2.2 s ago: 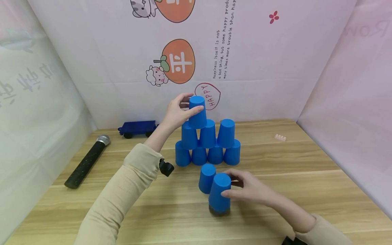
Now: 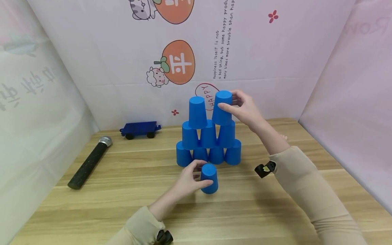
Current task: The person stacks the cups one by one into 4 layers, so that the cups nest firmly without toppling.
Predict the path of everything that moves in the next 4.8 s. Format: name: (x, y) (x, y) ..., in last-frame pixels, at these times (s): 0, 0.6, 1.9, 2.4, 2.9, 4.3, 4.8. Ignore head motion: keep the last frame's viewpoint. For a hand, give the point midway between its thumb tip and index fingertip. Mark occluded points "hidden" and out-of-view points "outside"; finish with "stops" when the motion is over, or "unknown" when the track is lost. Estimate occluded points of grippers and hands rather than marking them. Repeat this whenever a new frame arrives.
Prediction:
blue plastic cup: (209, 178) (209, 178) (207, 179) (197, 170) (187, 139) (202, 81) (206, 83)
left hand: (213, 172) (213, 171) (211, 171) (200, 160) (189, 130) (203, 68) (210, 69)
right hand: (226, 100) (222, 103) (230, 105) (242, 116) (246, 135) (237, 148) unknown

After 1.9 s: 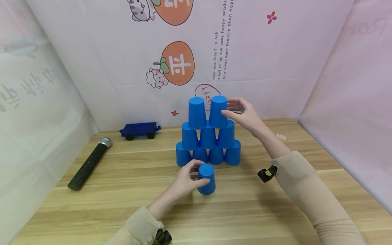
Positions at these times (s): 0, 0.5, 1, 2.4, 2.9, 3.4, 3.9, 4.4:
blue plastic cup: (206, 179) (196, 170) (187, 140) (201, 82) (206, 83) (208, 85) stops
left hand: (211, 171) (200, 161) (188, 131) (203, 69) (210, 70) (212, 72) stops
right hand: (229, 106) (241, 117) (245, 135) (236, 148) unknown

